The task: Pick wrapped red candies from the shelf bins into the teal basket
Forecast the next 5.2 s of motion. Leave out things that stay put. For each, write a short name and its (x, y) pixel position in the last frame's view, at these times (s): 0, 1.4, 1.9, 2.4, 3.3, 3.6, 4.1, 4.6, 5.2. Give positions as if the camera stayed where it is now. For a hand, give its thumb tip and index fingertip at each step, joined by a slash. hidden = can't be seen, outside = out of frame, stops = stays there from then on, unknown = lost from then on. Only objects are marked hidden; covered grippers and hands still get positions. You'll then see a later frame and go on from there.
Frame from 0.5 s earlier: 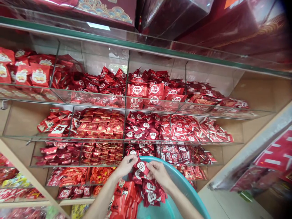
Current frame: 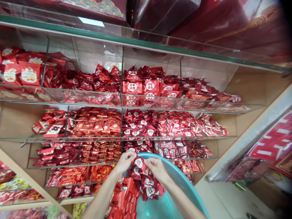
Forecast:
teal plastic basket: (154, 195) (153, 195) (153, 190) (150, 183) (144, 176) (143, 176) (145, 178) (147, 179) (150, 180)
dark red candy packet with white emblem: (139, 164) (166, 202) (164, 201) hidden hidden hidden hidden hidden hidden
right hand: (144, 159)/(145, 167) (166, 201)/(170, 201) (182, 176)/(180, 163) (146, 134)/(143, 133) unknown

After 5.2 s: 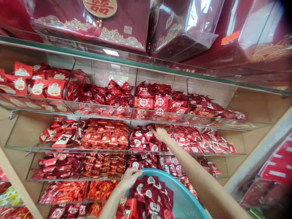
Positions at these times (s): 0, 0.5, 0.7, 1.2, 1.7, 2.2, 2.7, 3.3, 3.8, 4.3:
teal plastic basket: (157, 201) (157, 202) (157, 203) (159, 208) outside outside outside outside stops
dark red candy packet with white emblem: hidden hidden hidden hidden (151, 177) (150, 182) (150, 184) (158, 205) hidden hidden
left hand: (143, 170)/(142, 176) (142, 171)/(142, 176) (142, 171)/(142, 176) (143, 171)/(143, 175) (144, 171)/(142, 181) (145, 179)/(142, 186) (146, 180)/(143, 186) (145, 173)/(145, 180) stops
right hand: (152, 127)/(154, 124) (158, 133)/(154, 124) (158, 134)/(154, 125) (163, 140)/(158, 136) (157, 173)/(157, 170) (155, 176)/(154, 177) (150, 191)/(148, 176) (161, 214)/(158, 194) outside outside

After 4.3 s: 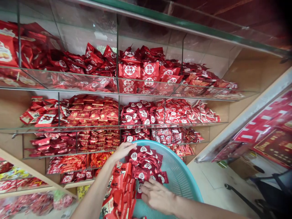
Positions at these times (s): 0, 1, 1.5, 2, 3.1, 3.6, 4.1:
teal plastic basket: (151, 185) (151, 185) (151, 185) (151, 185) (152, 177) stops
right hand: (147, 200)/(144, 200) (144, 212)/(138, 200) (147, 207)/(142, 196) (134, 180)/(136, 171) (143, 185)/(143, 169) (142, 196)/(139, 198) (159, 196)/(156, 189)

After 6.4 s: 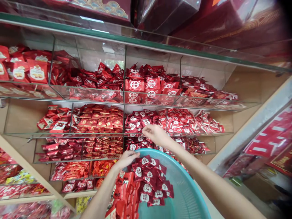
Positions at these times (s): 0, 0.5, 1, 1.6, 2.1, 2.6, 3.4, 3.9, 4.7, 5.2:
teal plastic basket: (155, 191) (154, 191) (155, 191) (156, 190) (156, 191) (157, 192) (154, 183) (154, 182) (154, 180) (152, 175)
dark red candy packet with white emblem: hidden hidden (149, 143) (169, 190) (166, 189) (167, 187) hidden hidden hidden hidden
right hand: (143, 132)/(142, 134) (131, 128)/(136, 119) (148, 145)/(149, 133) (168, 197)/(165, 188) (161, 192)/(159, 186) (164, 187)/(165, 184) (167, 181)/(166, 170) (169, 179)/(167, 171) (148, 128)/(145, 130) (154, 122)/(152, 122)

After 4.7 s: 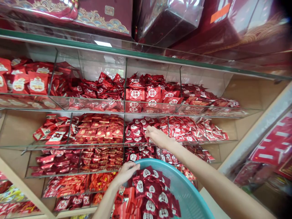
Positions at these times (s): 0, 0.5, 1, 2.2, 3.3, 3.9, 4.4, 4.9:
teal plastic basket: (157, 196) (155, 190) hidden (158, 210) (160, 211) (160, 209) (160, 206) (160, 207)
dark red candy packet with white emblem: hidden (156, 128) (146, 169) (151, 168) hidden hidden hidden hidden
right hand: (150, 137)/(147, 139) (156, 131)/(154, 131) (150, 167)/(152, 170) (157, 164)/(158, 169) (177, 194)/(176, 198) (172, 182)/(174, 193) (157, 132)/(154, 131) (161, 129)/(159, 130)

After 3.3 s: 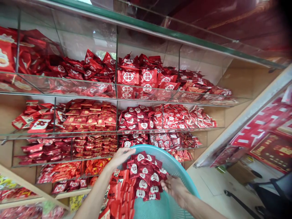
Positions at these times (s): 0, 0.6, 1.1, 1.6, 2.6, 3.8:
dark red candy packet with white emblem: hidden hidden hidden (151, 116) (138, 159) (156, 158)
right hand: (166, 174)/(166, 177) (163, 165)/(165, 174) (151, 120)/(147, 119) (155, 117)/(153, 118) (143, 163)/(143, 164) (161, 156)/(162, 159)

